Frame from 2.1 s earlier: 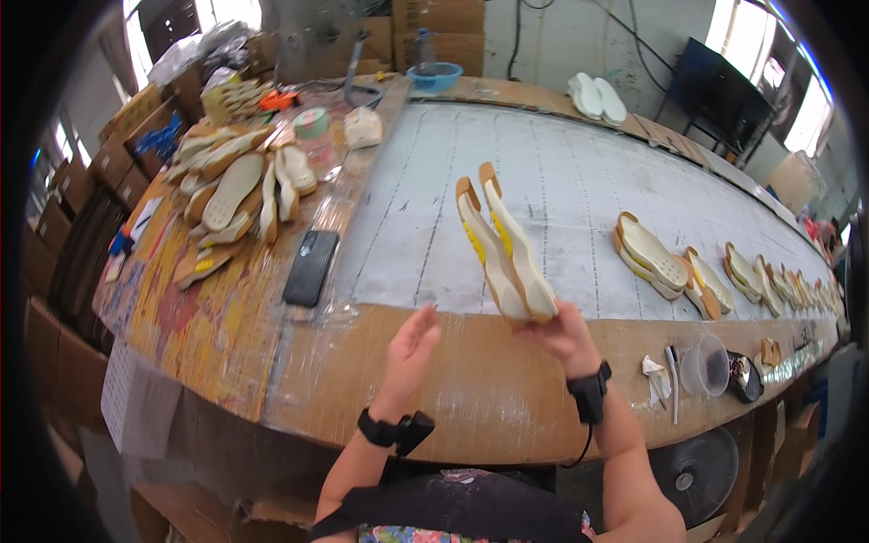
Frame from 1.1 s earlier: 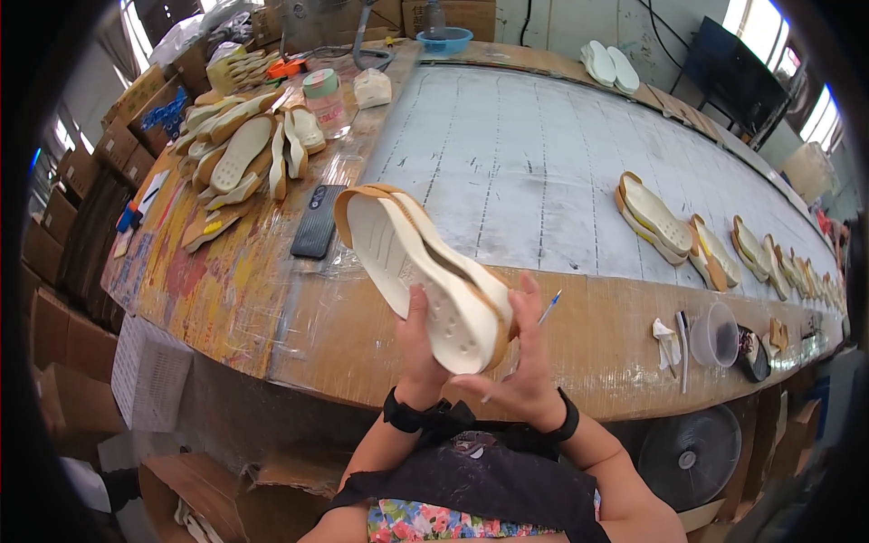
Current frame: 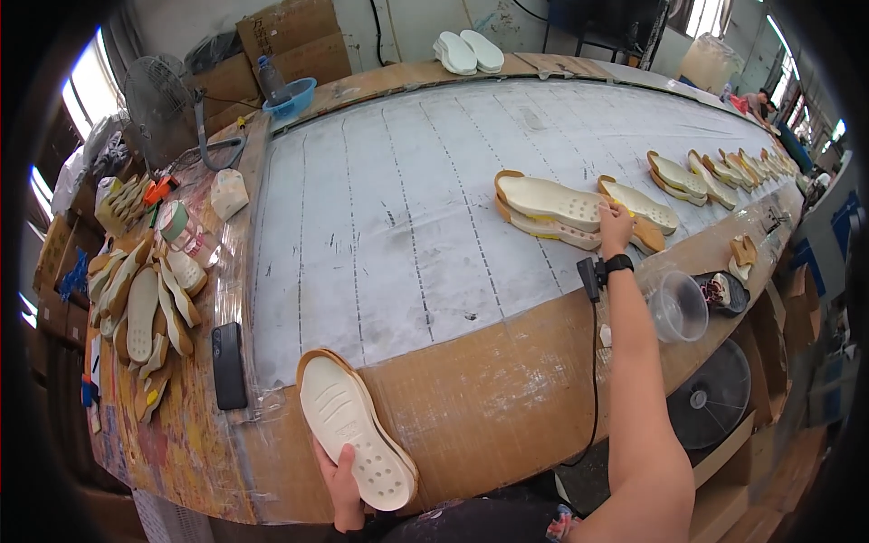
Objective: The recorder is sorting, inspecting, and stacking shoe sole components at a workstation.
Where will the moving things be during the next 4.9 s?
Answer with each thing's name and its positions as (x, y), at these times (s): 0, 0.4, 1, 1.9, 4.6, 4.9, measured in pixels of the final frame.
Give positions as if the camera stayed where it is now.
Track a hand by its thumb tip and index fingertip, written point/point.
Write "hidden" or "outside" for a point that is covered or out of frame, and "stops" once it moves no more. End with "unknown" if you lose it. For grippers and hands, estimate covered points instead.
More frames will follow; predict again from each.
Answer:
pair of white and tan shoe soles: (356, 432) (362, 426) (343, 487) stops
pair of white and tan shoe soles: (550, 210) (527, 215) (339, 430) (284, 493) (346, 448) (346, 448)
pair of white and tan shoe soles: (641, 210) (641, 210) (641, 210) (641, 210) (455, 296) (353, 492)
left hand: (348, 447)/(322, 424) (355, 440)/(331, 415) (373, 439)/(323, 393) (282, 459)/(307, 418) (319, 479)/(284, 438) (334, 476)/(304, 424)
right hand: (601, 209)/(608, 208) (551, 229)/(554, 223) (455, 431)/(422, 398) (421, 527)/(425, 425) (459, 267)/(433, 249) (378, 432)/(348, 401)

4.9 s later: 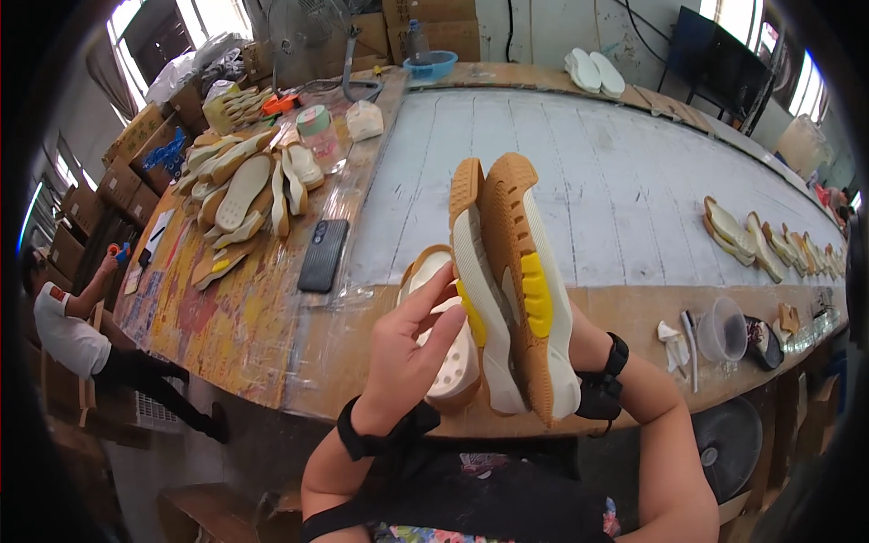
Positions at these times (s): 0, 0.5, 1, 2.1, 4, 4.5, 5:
pair of white and tan shoe soles: (448, 360) hidden hidden (432, 346) (253, 258) (245, 258) (245, 258)
pair of white and tan shoe soles: (443, 333) (443, 333) hidden (411, 332) (239, 256) (229, 255) (229, 255)
pair of white and tan shoe soles: (513, 285) (460, 297) (414, 302) (390, 317) (224, 246) stops
left hand: (455, 317)/(449, 267) (466, 341)/(419, 272) (405, 304)/(379, 266) (372, 323)/(389, 308) (329, 370)/(327, 368) (235, 349)/(221, 344) (371, 318)/(374, 311)
right hand: (506, 290)/(483, 267) (484, 265)/(456, 272) (459, 267)/(439, 247) (442, 350)/(447, 328) (247, 251)/(251, 260) (291, 276)/(296, 280) (507, 263)/(511, 255)

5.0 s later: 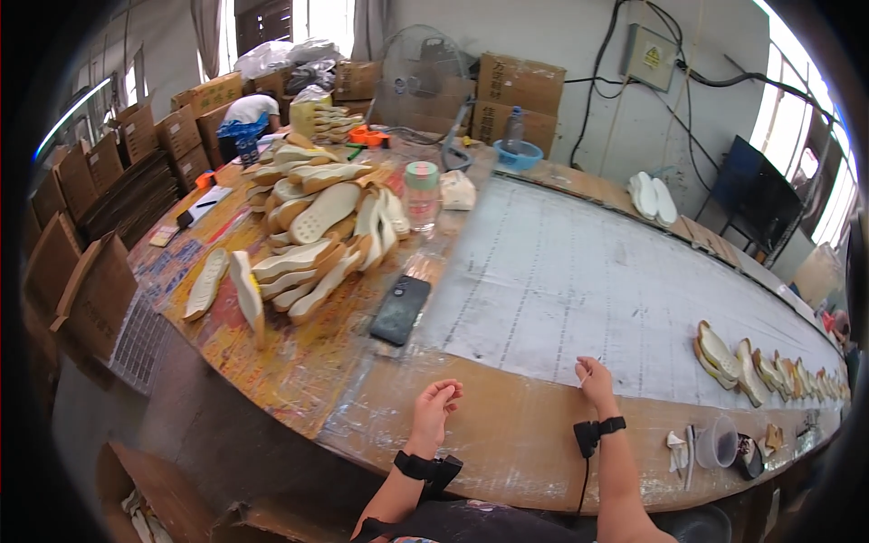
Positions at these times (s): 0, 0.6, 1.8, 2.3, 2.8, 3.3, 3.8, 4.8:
left hand: (450, 388)/(453, 382) (477, 399)/(480, 396) stops
right hand: (577, 367)/(579, 359) (578, 385)/(579, 376) (576, 387)/(575, 379) stops

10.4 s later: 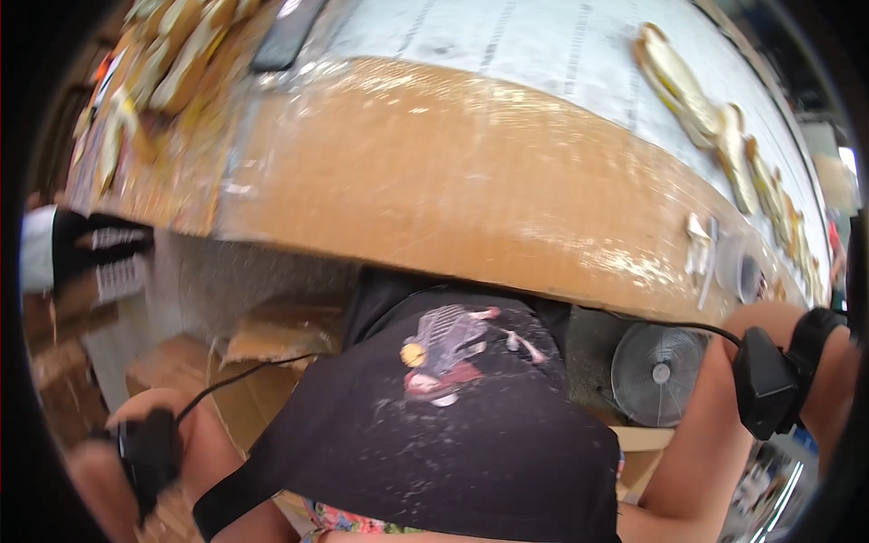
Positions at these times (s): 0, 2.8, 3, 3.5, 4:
thin pen with blue tip: hidden (235, 443) (281, 483) (190, 470) (60, 407)
right hand: (799, 301)/(801, 269) (257, 483)/(231, 446) (286, 509)/(269, 491) (78, 381)/(99, 423) unknown

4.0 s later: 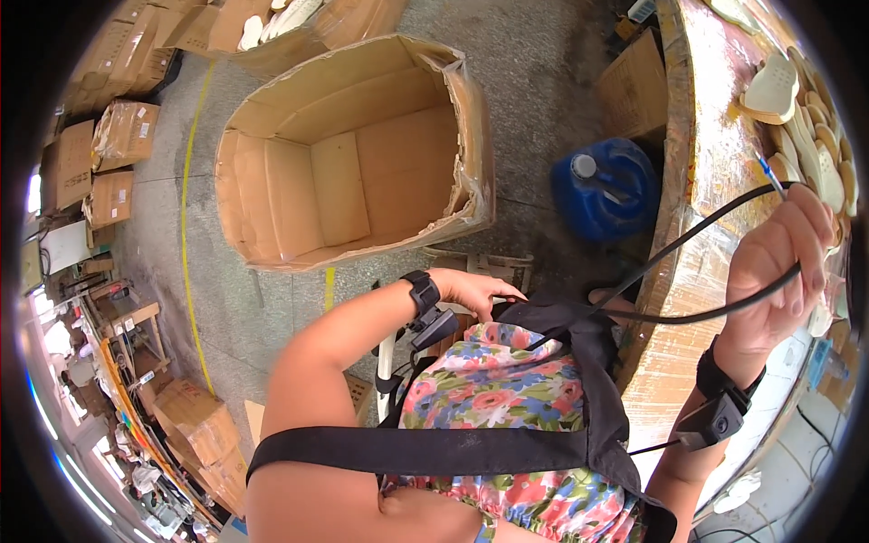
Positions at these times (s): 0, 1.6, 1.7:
left hand: (491, 323)/(517, 298) (528, 160)/(521, 151) (614, 123)/(608, 119)
right hand: (817, 209)/(824, 243) (685, 318)/(674, 297) (701, 347)/(694, 327)

